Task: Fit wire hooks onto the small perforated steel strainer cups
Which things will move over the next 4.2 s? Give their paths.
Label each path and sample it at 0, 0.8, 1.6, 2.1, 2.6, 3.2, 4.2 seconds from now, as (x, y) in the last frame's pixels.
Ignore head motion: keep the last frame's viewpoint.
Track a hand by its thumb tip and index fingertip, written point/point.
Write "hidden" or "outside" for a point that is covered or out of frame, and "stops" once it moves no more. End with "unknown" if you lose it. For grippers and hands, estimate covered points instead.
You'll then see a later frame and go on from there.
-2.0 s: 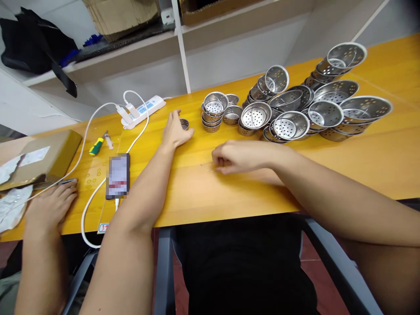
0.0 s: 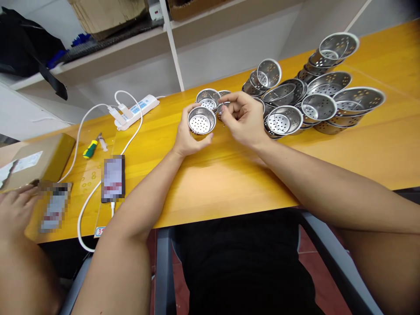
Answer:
thin wire hook: (217, 108) (212, 108) (212, 105) (218, 98) (211, 112) (212, 117) (208, 124)
left hand: (215, 134)/(199, 105) (217, 135)/(201, 109) (217, 133)/(202, 110) (216, 134)/(200, 108) (219, 134)/(203, 109) (222, 143)/(207, 113) (218, 137)/(205, 113)
right hand: (216, 107)/(215, 104) (212, 117)/(215, 110) (213, 113)/(215, 108) (218, 108)/(220, 100) (210, 120)/(212, 119) (208, 120)/(212, 117) (208, 132)/(215, 123)

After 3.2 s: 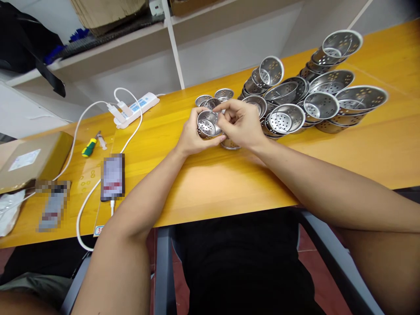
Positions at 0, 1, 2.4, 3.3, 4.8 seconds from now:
small perforated steel cup: (209, 124) (204, 121) (201, 118) (179, 112) hidden
small perforated steel cup: (230, 144) (230, 144) (230, 144) (230, 144) (215, 120)
left hand: (223, 141)/(208, 111) (219, 136)/(206, 111) (215, 132)/(199, 105) (189, 116)/(171, 106) (209, 134)/(205, 106)
right hand: (209, 119)/(213, 115) (209, 130)/(216, 121) (204, 136)/(199, 127) (202, 139)/(198, 126) (221, 102)/(206, 110)

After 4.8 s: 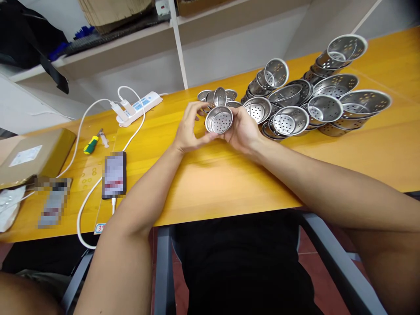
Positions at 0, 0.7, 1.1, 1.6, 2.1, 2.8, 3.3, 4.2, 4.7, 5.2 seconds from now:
small perforated steel cup: (219, 120) (207, 112) (213, 118) (214, 117) (219, 113) (221, 115) hidden hidden hidden hidden
small perforated steel cup: (257, 110) (257, 110) (257, 110) (257, 110) (257, 110) (250, 111) (212, 121) (210, 122) (210, 121) (201, 115)
left hand: (213, 134)/(209, 106) (214, 127)/(201, 101) (216, 134)/(209, 104) (214, 130)/(208, 106) (208, 125)/(205, 114) (208, 124)/(205, 125) (222, 136)/(211, 103) (219, 138)/(212, 112) (218, 136)/(211, 110) (212, 129)/(199, 106)
right hand: (226, 103)/(210, 110) (212, 112)/(218, 125) (206, 132)/(209, 113) (211, 130)/(211, 111) (211, 132)/(206, 125) (237, 128)/(250, 100) (205, 140)/(203, 118) (212, 136)/(211, 133) (209, 134)/(207, 128) (209, 141)/(212, 135)

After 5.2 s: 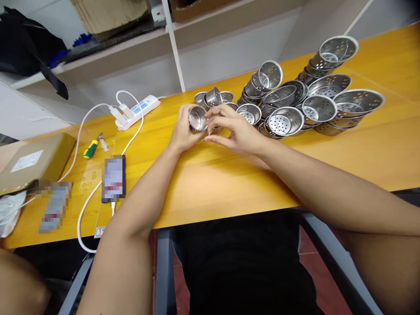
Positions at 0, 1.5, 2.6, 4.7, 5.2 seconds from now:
small perforated steel cup: hidden (204, 118) (207, 121) (156, 115) (159, 115)
small perforated steel cup: (198, 118) (163, 123) stops
left hand: (210, 131)/(196, 109) (213, 136)/(203, 105) (210, 131)/(210, 109) (165, 119)/(149, 109) (165, 119)/(147, 109)
right hand: (205, 143)/(208, 137) (212, 130)/(206, 131) (205, 129)/(213, 130) (214, 171)/(212, 163) (212, 142)/(207, 127)

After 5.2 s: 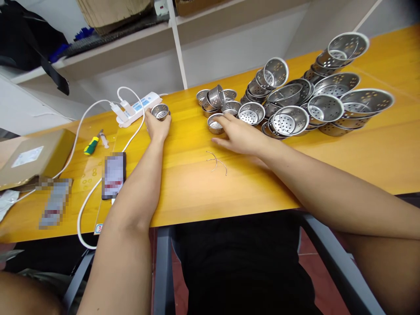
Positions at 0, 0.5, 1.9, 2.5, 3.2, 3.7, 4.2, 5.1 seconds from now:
small perforated steel cup: (217, 123) (208, 123) (206, 124) (152, 103) (158, 108) stops
small perforated steel cup: (251, 114) (251, 114) (251, 114) (251, 114) (251, 114) (253, 110) (205, 116) (209, 117)
left hand: (167, 117)/(149, 106) (213, 136)/(204, 104) (206, 139)/(209, 116) (163, 104)/(144, 97) (165, 114)/(145, 98) (203, 121)/(198, 110) (214, 133)/(202, 98) (216, 133)/(211, 107)
right hand: (213, 141)/(210, 125) (216, 131)/(211, 131) (208, 136)/(214, 132) (209, 160)/(210, 155) (211, 168)/(210, 162) (226, 119)/(232, 114) (216, 125)/(207, 123) (207, 127)/(207, 124)

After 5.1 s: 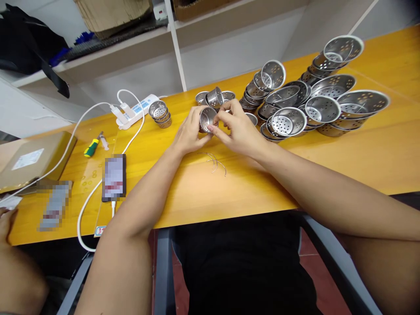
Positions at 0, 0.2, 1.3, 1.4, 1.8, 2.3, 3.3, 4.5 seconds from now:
small perforated steel cup: (158, 109) (158, 109) (158, 109) (158, 109) (158, 109) (165, 115) (163, 114) (162, 112)
small perforated steel cup: (208, 119) (209, 119) (157, 98) (149, 99) (157, 103) (161, 108) stops
left hand: (215, 135)/(210, 109) (215, 134)/(210, 108) (171, 102)/(147, 94) (162, 103)/(139, 97) (168, 116)/(145, 101) (172, 112)/(154, 99) (172, 117)/(158, 106) (195, 130)/(192, 116)
right hand: (206, 129)/(207, 125) (205, 131)/(210, 128) (206, 153)/(208, 148) (206, 157)/(208, 152) (206, 158)/(208, 153) (206, 158)/(208, 153) (210, 170)/(211, 161) (211, 138)/(213, 121)

